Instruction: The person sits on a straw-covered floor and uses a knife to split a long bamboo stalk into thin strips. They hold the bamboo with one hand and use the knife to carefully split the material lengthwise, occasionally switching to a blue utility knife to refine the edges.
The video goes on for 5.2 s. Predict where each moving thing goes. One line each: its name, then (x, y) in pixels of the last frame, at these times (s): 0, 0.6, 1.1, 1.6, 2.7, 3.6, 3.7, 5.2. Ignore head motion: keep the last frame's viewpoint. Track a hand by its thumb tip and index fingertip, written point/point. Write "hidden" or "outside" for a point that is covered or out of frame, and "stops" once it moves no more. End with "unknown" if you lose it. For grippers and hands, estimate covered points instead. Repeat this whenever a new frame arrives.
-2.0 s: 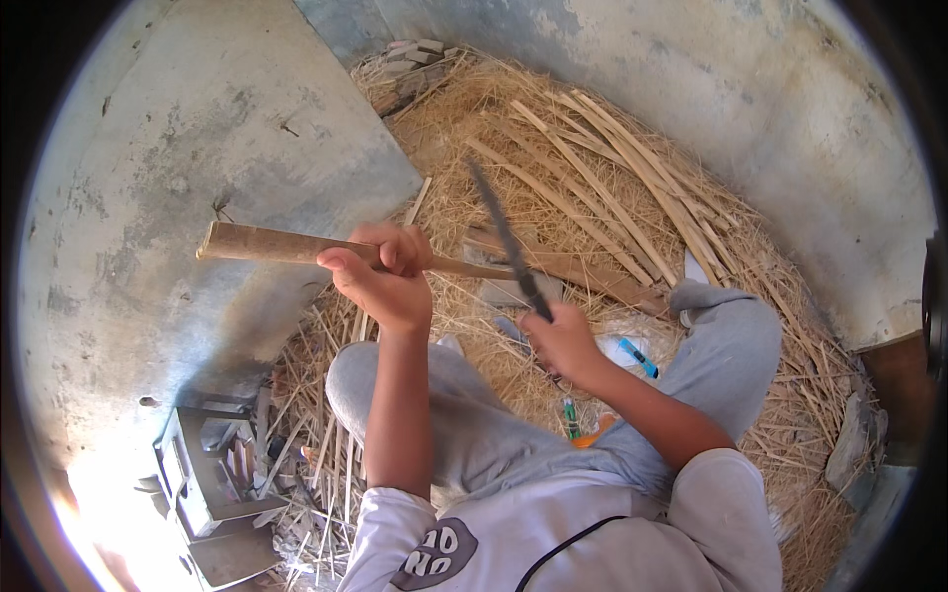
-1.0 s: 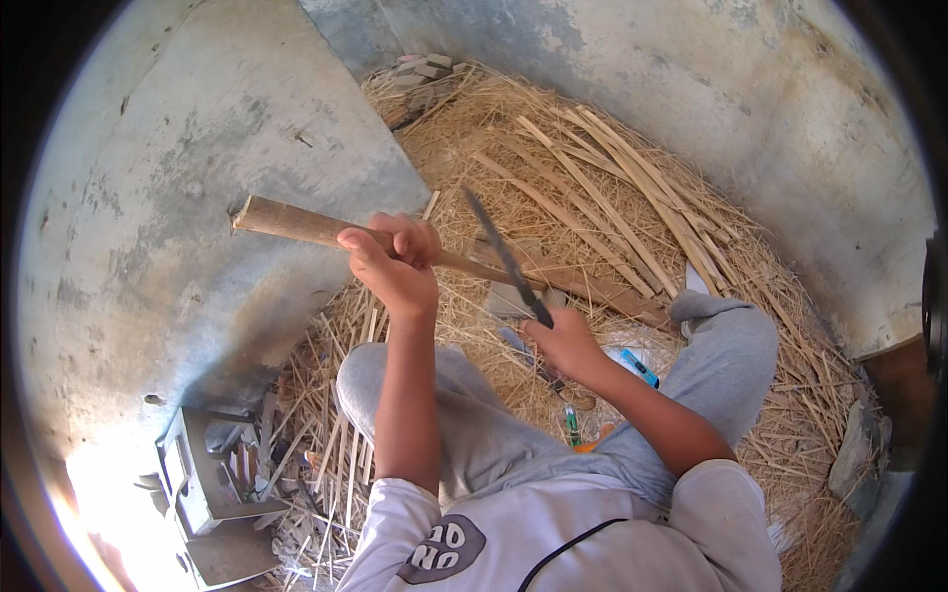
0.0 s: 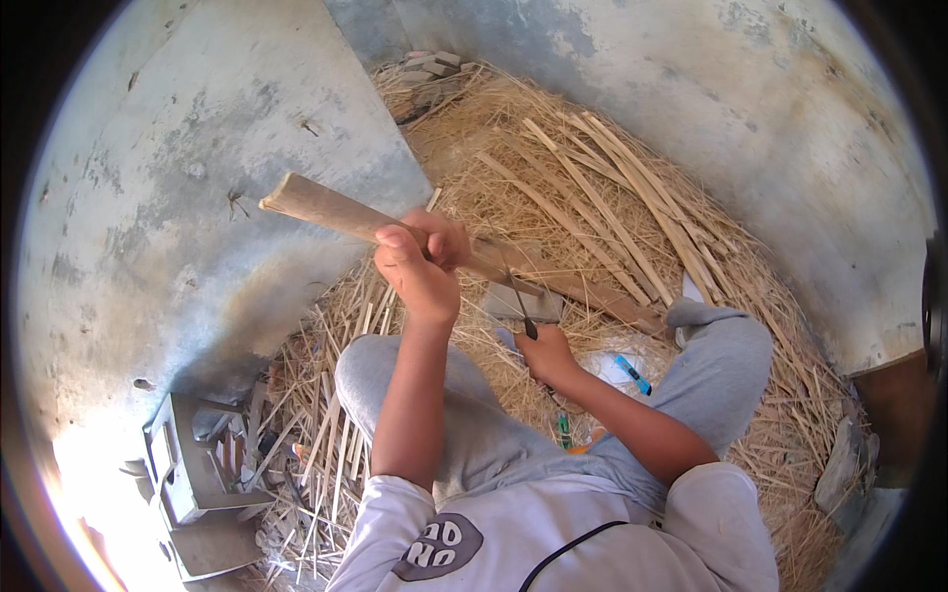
split bamboo strip: (376, 226) (389, 255) (388, 253) (403, 272) (375, 274) (347, 284) (369, 276) (356, 298)
long dark knife: (521, 305) (524, 312) (535, 309) (538, 314) (558, 331) (561, 329) (559, 328) (505, 271)
left hand: (368, 240)/(430, 253) (354, 263)/(424, 272) (337, 257)/(408, 266) (362, 281)/(426, 281) (318, 276)/(395, 284) (296, 303)/(373, 298) (314, 296)/(390, 293) (319, 322)/(398, 299)
right hand: (520, 335)/(526, 353) (518, 336)/(526, 349) (536, 335)/(543, 341) (545, 340)/(553, 342) (566, 358)/(572, 364) (563, 339)/(572, 348) (564, 344)/(573, 353) (524, 308)/(532, 308)

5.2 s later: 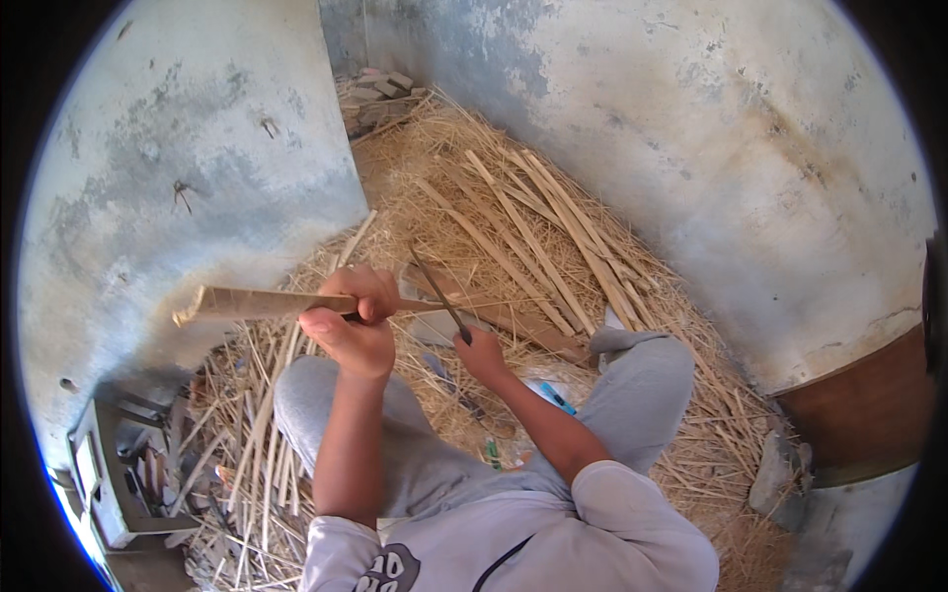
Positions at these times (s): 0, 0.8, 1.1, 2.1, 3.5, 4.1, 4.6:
split bamboo strip: (329, 305) (286, 247) (291, 235) (349, 261) (367, 265) (382, 261) (382, 267)
long dark knife: (441, 296) (484, 344) (482, 336) (433, 298) (471, 283) (496, 283) (473, 297)
left hand: (294, 326)/(366, 311) (257, 267)/(340, 272) (261, 260)/(347, 272) (353, 289)/(395, 292) (330, 281)/(405, 280) (360, 272)/(421, 280) (334, 270)/(396, 275)
right hand: (458, 334)/(465, 335) (480, 366)/(488, 379) (483, 367)/(491, 379) (457, 356)/(458, 372) (481, 332)/(481, 359) (493, 330)/(489, 346) (476, 326)/(479, 348)

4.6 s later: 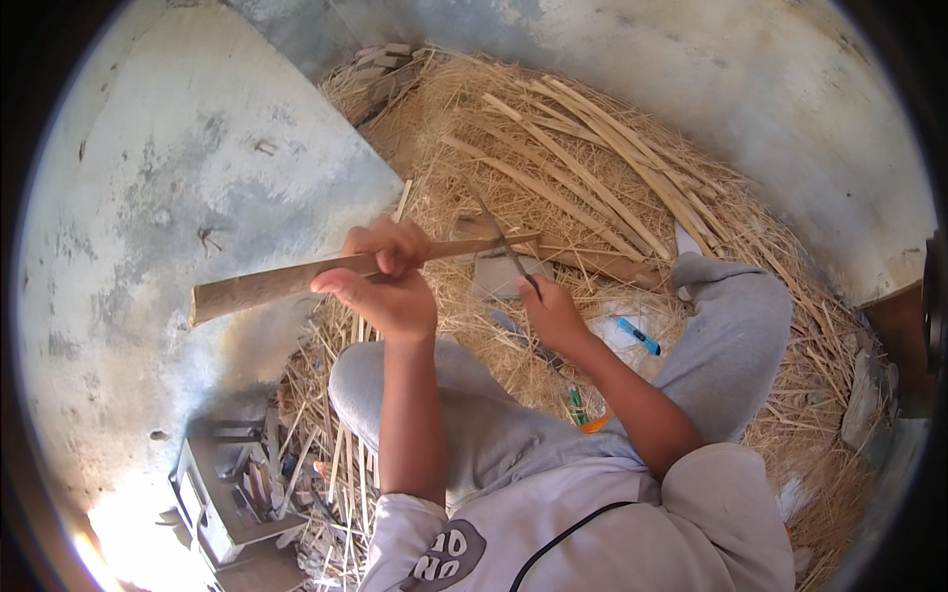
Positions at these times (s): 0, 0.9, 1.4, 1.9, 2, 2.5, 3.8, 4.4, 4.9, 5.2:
split bamboo strip: (358, 265) (341, 276) (390, 258) (409, 258) (408, 260) (414, 265) (377, 272) (391, 269) stops
long dark knife: (508, 249) (511, 270) (464, 258) (515, 281) (541, 279) (523, 268) (439, 260) (483, 241) (449, 259) (493, 261)
left hand: (302, 289)/(383, 264) (269, 309)/(361, 282) (249, 303)/(327, 279) (255, 312)/(341, 283) (254, 312)/(342, 282) (253, 334)/(343, 291) (237, 325)/(311, 294) (244, 331)/(319, 298) (244, 344)/(323, 302) (247, 344)/(326, 302)
right hand: (517, 280)/(529, 302) (512, 283)/(522, 296) (496, 299)/(508, 307) (514, 285)/(514, 297) (533, 282)/(533, 296) (514, 273)/(521, 296) (472, 305)/(489, 314) (494, 283)/(503, 300) (499, 295)/(510, 305) (507, 291)/(518, 301)

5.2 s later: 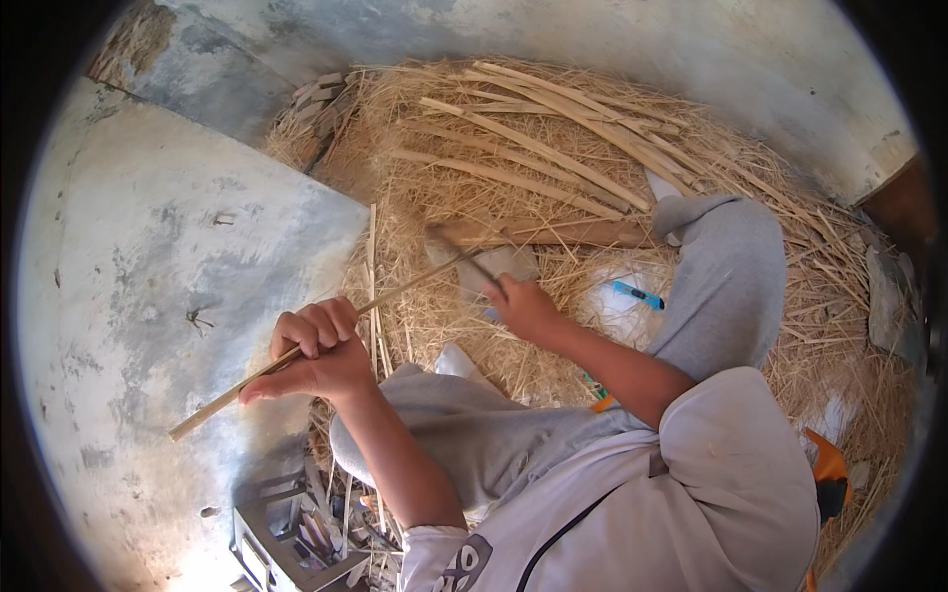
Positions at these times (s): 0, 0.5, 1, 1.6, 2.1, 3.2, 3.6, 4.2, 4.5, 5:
split bamboo strip: (361, 309) (352, 311) (327, 328) (347, 321) (349, 318) (304, 347) (308, 339) (349, 321) (345, 328) (336, 330)
long dark knife: (471, 262) (461, 261) (489, 275) (485, 277) (488, 254) (500, 277) (509, 274) (503, 270) (474, 285) (509, 264)
left hand: (242, 412)/(305, 354) (236, 409)/(297, 350) (208, 403)/(269, 366) (223, 389)/(295, 357) (234, 421)/(295, 372) (249, 383)/(321, 344) (251, 387)/(321, 342) (230, 399)/(301, 360) (232, 403)/(302, 362) (225, 431)/(288, 386)
right hand: (492, 288)/(507, 294) (504, 290)/(517, 294) (515, 292)/(530, 311) (504, 296)/(519, 312) (509, 281)/(525, 296) (514, 290)/(527, 301) (523, 292)/(539, 309) (520, 297)/(533, 305) (506, 304)/(519, 310) (523, 285)/(537, 303)

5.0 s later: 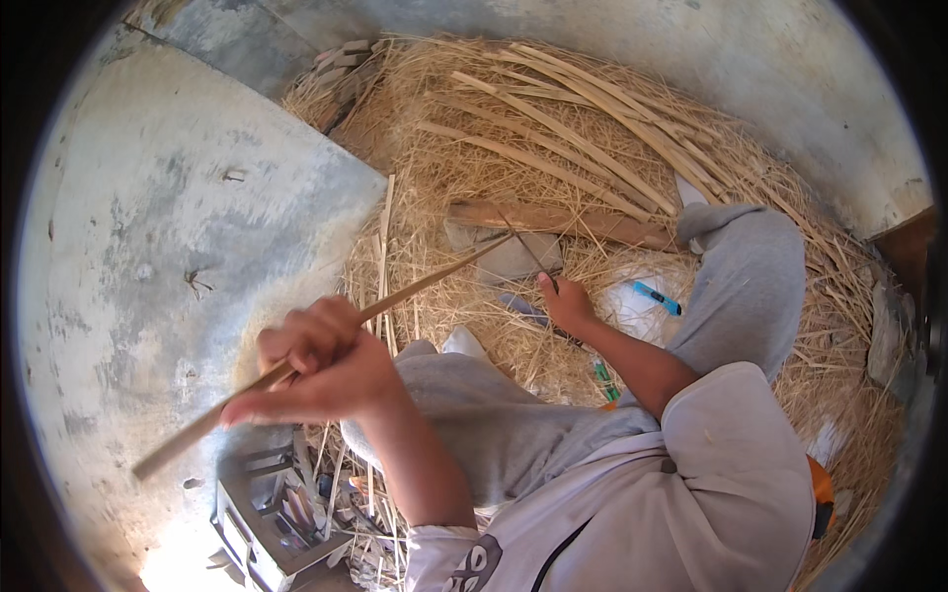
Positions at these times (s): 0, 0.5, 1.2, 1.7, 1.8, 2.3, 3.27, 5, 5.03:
split bamboo strip: (364, 312) (329, 338) (345, 324) (338, 320) (339, 316) (326, 321) (322, 300) (304, 265) (296, 264)
long dark knife: (530, 252) (529, 256) (528, 266) (531, 269) (539, 273) (561, 293) (528, 250) (504, 259) (507, 255)
left hand: (227, 428)/(303, 374) (202, 465)/(267, 407) (208, 435)/(284, 382) (200, 411)/(278, 371) (200, 404)/(279, 368) (274, 290)/(311, 300) (325, 319)/(373, 263) (309, 276)/(367, 256) (305, 281)/(362, 260)
right hand: (543, 275)/(554, 295) (530, 266)/(542, 286) (534, 279)/(545, 295) (546, 286)/(562, 314) (548, 293)/(567, 317) (558, 306)/(570, 317) (534, 282)/(547, 299) (533, 285)/(549, 311) (533, 284)/(550, 313)

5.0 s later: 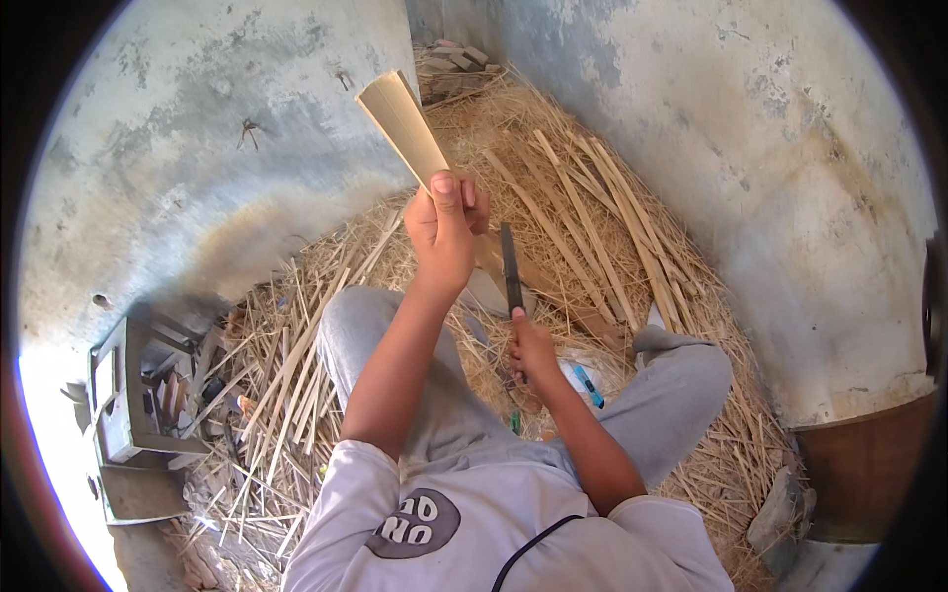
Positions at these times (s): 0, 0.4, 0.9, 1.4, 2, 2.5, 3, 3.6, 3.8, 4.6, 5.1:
split bamboo strip: (431, 164) (436, 159) (434, 157) (432, 152) (444, 155) (423, 158) (442, 159) (436, 164) (418, 157) (429, 170) (510, 205)
long dark knife: (512, 278) (511, 271) (518, 255) (550, 252) (542, 272) (509, 281) (515, 272) (500, 282) (511, 285) (502, 286) (505, 323)
left hand: (437, 177)/(466, 197) (442, 171)/(472, 193) (436, 164)/(467, 191) (434, 159)/(465, 186) (451, 163)/(477, 189) (429, 168)/(460, 193) (445, 167)/(475, 196) (440, 173)/(468, 197) (423, 167)/(452, 189) (433, 178)/(462, 201) (515, 216)/(523, 234)
right hand: (518, 311)/(517, 339) (524, 304)/(524, 335) (523, 307)/(519, 334) (547, 307)/(539, 337) (522, 314)/(516, 342) (522, 316)/(515, 346) (526, 313)/(520, 342) (511, 321)/(508, 355) (527, 310)/(513, 346) (509, 314)/(509, 340) (508, 317)/(507, 354)

